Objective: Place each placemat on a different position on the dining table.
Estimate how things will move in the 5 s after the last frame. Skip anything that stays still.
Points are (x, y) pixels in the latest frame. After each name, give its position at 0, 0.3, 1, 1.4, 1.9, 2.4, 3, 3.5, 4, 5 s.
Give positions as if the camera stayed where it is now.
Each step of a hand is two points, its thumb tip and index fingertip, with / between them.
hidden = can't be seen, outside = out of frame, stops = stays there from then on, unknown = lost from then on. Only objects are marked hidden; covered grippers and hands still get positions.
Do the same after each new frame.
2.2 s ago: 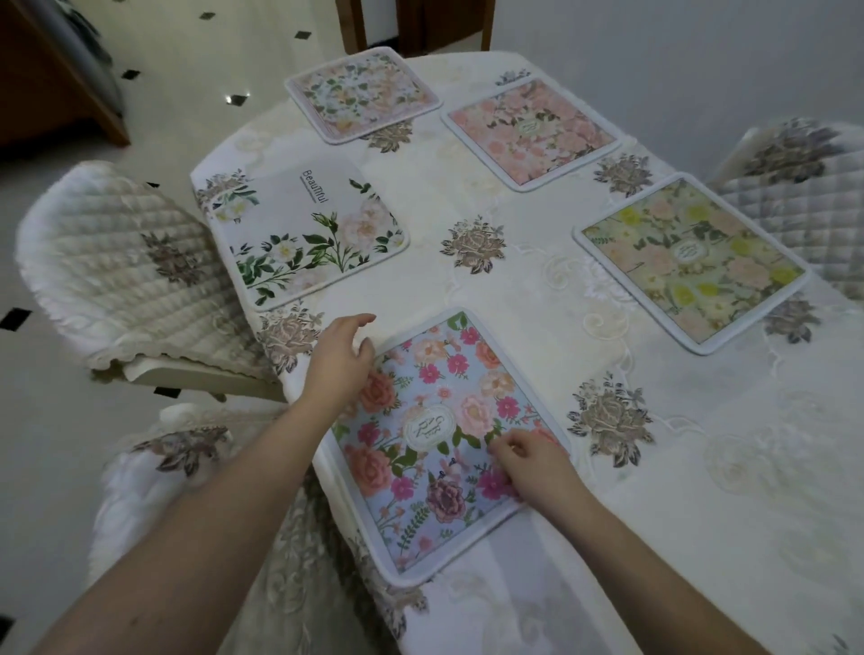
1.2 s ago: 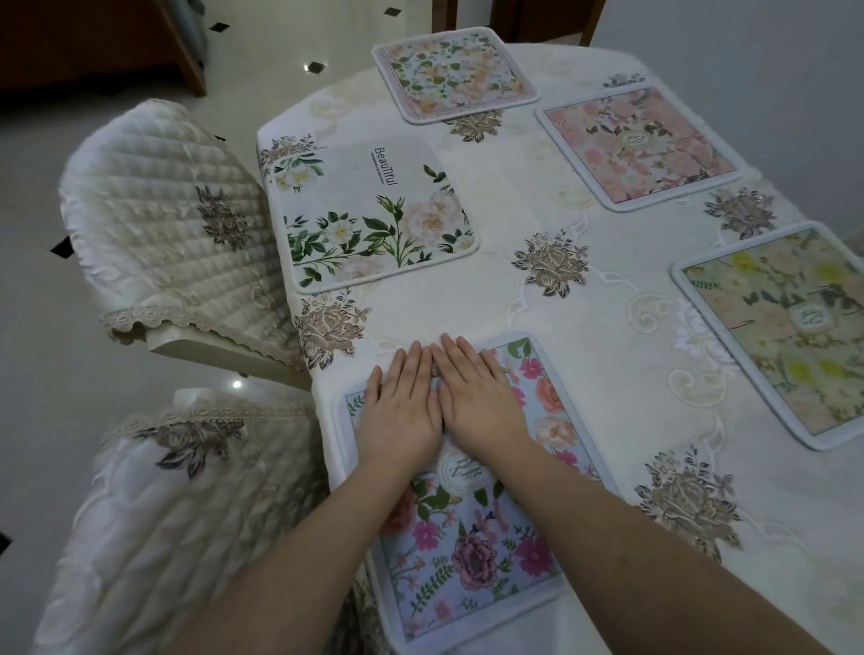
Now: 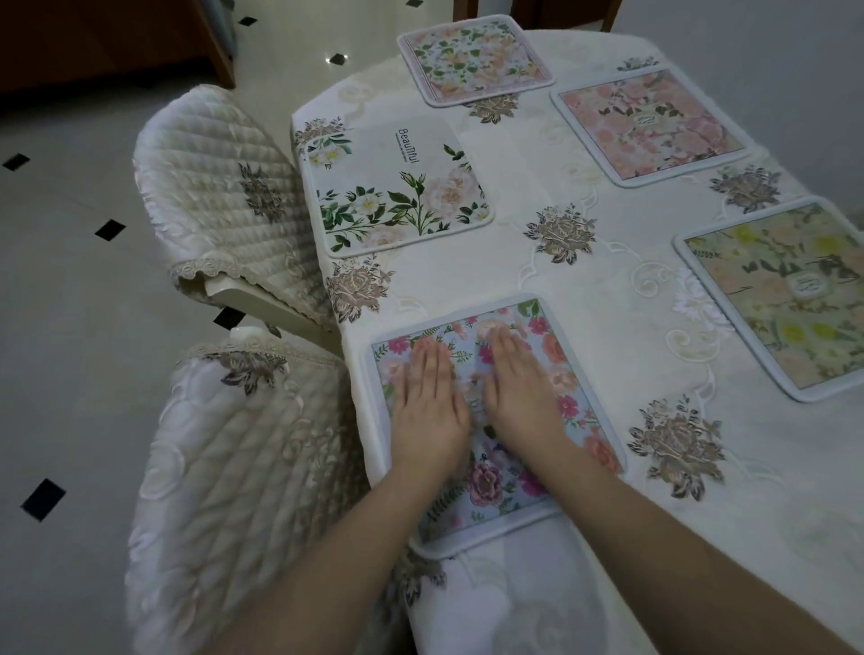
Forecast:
left hand: (455, 390)/(439, 355) (463, 430)/(455, 389) (463, 436)/(453, 392) (489, 497)/(472, 446) (464, 516)/(447, 458) (422, 545)/(412, 482) outside/(211, 576) outside outside outside
right hand: (488, 371)/(495, 334) (495, 420)/(503, 377) (552, 422)/(557, 383) (524, 474)/(530, 430) (587, 465)/(591, 417) (599, 492)/(595, 438) (372, 637)/(389, 544) outside outside outside

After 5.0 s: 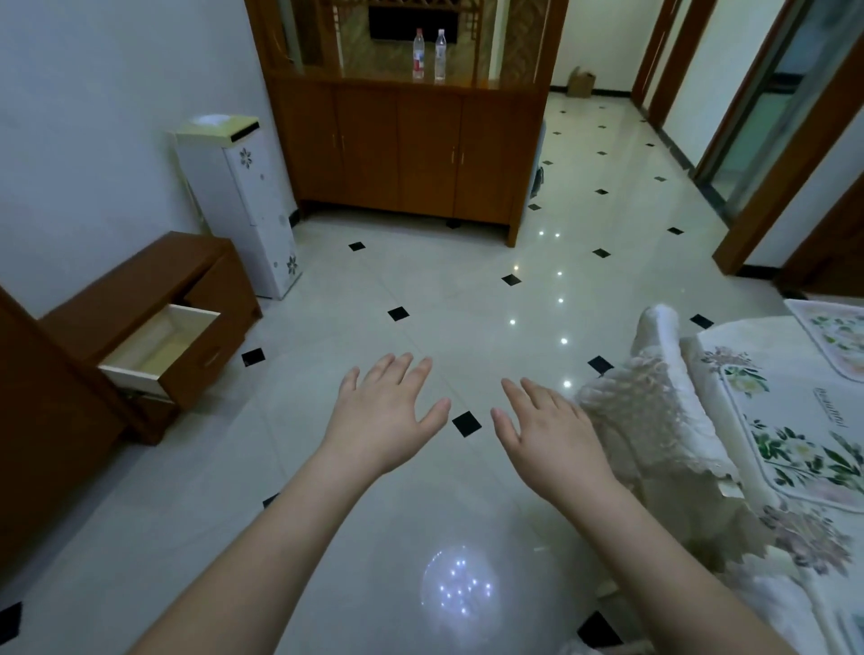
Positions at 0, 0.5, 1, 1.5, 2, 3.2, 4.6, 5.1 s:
left hand: (444, 394)/(427, 349) (514, 299)/(499, 277) (551, 217)/(542, 204) (560, 174)/(567, 169) (652, 161)/(662, 159) (795, 159)/(815, 160) outside outside
right hand: (497, 408)/(507, 374) (548, 320)/(559, 316) (562, 246)/(568, 247) (576, 204)/(587, 210) (676, 181)/(691, 186) (802, 180)/(820, 189) outside (849, 320)/(852, 340)

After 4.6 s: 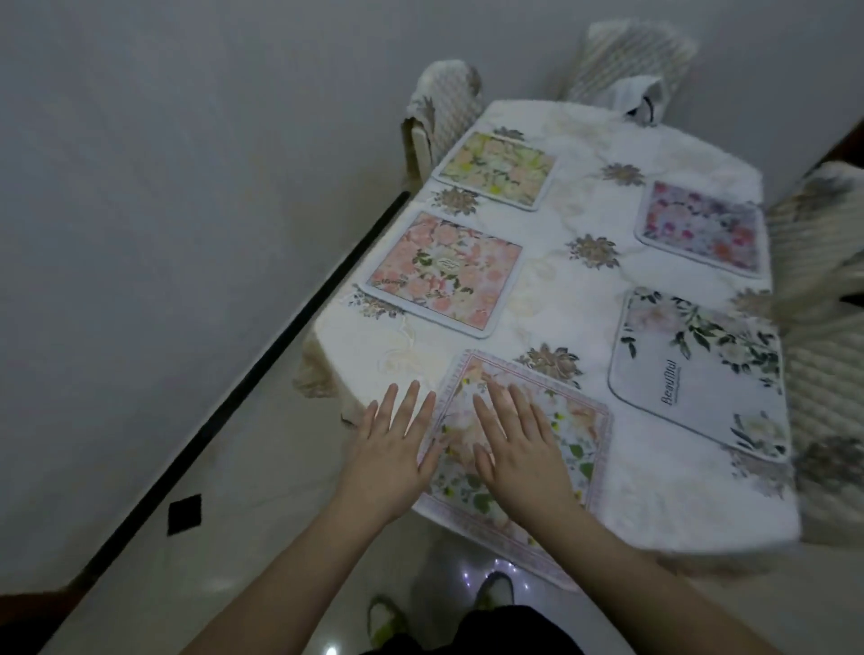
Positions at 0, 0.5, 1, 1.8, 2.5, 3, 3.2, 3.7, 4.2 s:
pink-bordered placemat with peach lilies and green leaves: (516, 456) (516, 456) (516, 457) (511, 453) (519, 450) (528, 447) (573, 457) outside outside
left hand: (436, 435)/(422, 405) (487, 447)/(497, 405) (467, 446)/(468, 415) (466, 451)/(472, 416) (455, 401)/(449, 361) (466, 406)/(479, 365) (517, 398)/(526, 348) outside outside
right hand: (479, 442)/(485, 401) (550, 487)/(561, 458) (542, 485)/(555, 456) (547, 478)/(575, 450) (594, 467)/(635, 450) (595, 484)/(625, 456) (650, 519)/(703, 494) outside unknown

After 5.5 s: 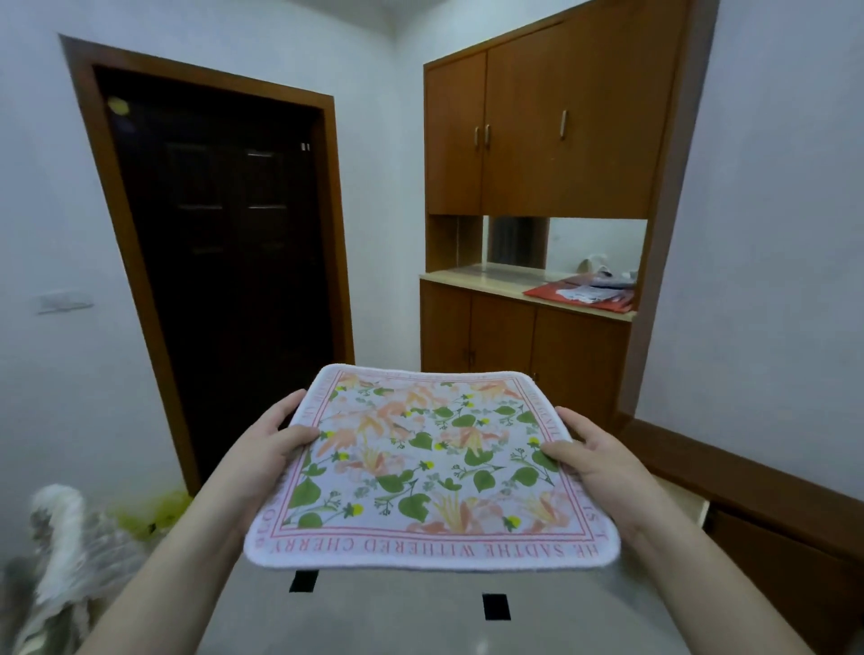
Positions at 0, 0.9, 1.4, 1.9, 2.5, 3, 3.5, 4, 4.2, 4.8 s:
pink-bordered placemat with peach lilies and green leaves: (429, 456) (344, 346) (327, 331) (284, 324) (178, 329) (134, 336) (85, 344) outside outside outside
left hand: (323, 430)/(318, 391) (272, 330)/(278, 312) (270, 317)/(277, 302) (238, 311)/(223, 300) (122, 319)/(107, 310) (85, 323)/(66, 315) (46, 332)/(19, 324) outside outside outside
right hand: (538, 443)/(546, 406) (402, 321)/(401, 303) (373, 307)/(372, 293) (330, 294)/(327, 281) (224, 297)/(220, 284) (182, 305)/(176, 294) (135, 315)/(124, 306) (22, 343)/(1, 333) outside outside

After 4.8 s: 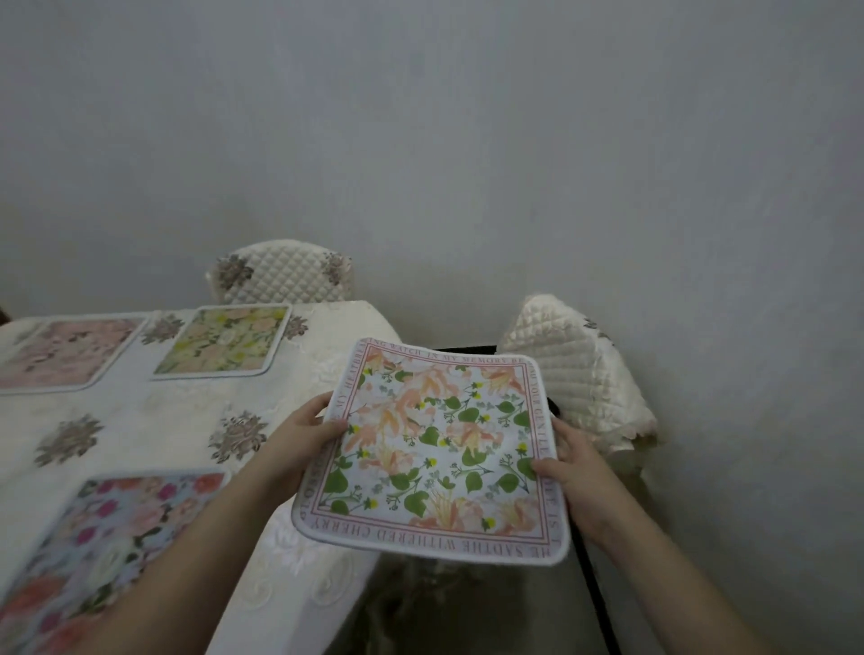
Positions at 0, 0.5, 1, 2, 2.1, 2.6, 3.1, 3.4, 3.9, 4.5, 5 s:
pink-bordered placemat with peach lilies and green leaves: (436, 443) (380, 441) (357, 432) (339, 420) stops
left hand: (348, 422)/(353, 400) (306, 454)/(301, 437) (296, 463)/(287, 455) (316, 478)/(315, 481) (317, 477)/(315, 481) (313, 476)/(304, 480) (285, 467)/(278, 465) (279, 444)/(262, 439) stops
right hand: (527, 463)/(534, 420) (453, 425)/(447, 404) (409, 392)/(406, 382) (347, 362)/(343, 361) (346, 363)/(341, 362) (348, 367)/(343, 370) (328, 389)/(316, 385) (286, 420)/(267, 414) (274, 430)/(257, 424) (303, 380)/(291, 367) (322, 427)/(311, 410)

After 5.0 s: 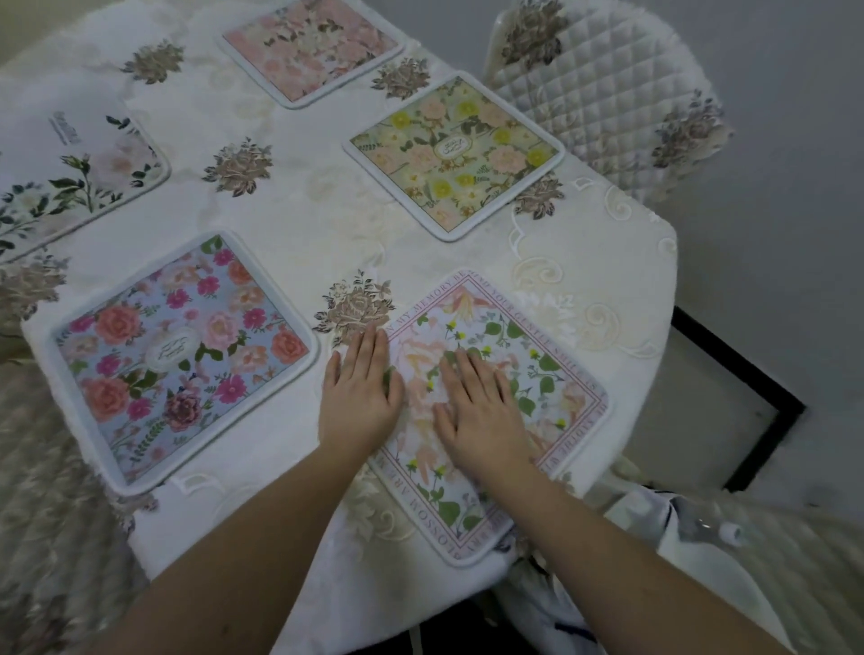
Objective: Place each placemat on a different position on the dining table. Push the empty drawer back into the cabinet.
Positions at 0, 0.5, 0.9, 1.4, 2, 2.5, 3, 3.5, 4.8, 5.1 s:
left hand: (390, 370)/(376, 331) (403, 381)/(401, 340) (400, 377)/(401, 338) (354, 401)/(365, 359) (336, 438)/(343, 390) (296, 469)/(301, 395) (186, 519)/(180, 421) outside outside outside
right hand: (440, 400)/(450, 358) (552, 398)/(573, 360) (406, 434)/(426, 398) (463, 489)/(495, 452) (476, 554)/(516, 512) (416, 570)/(465, 509) (340, 586)/(407, 484) outside/(16, 491) outside outside

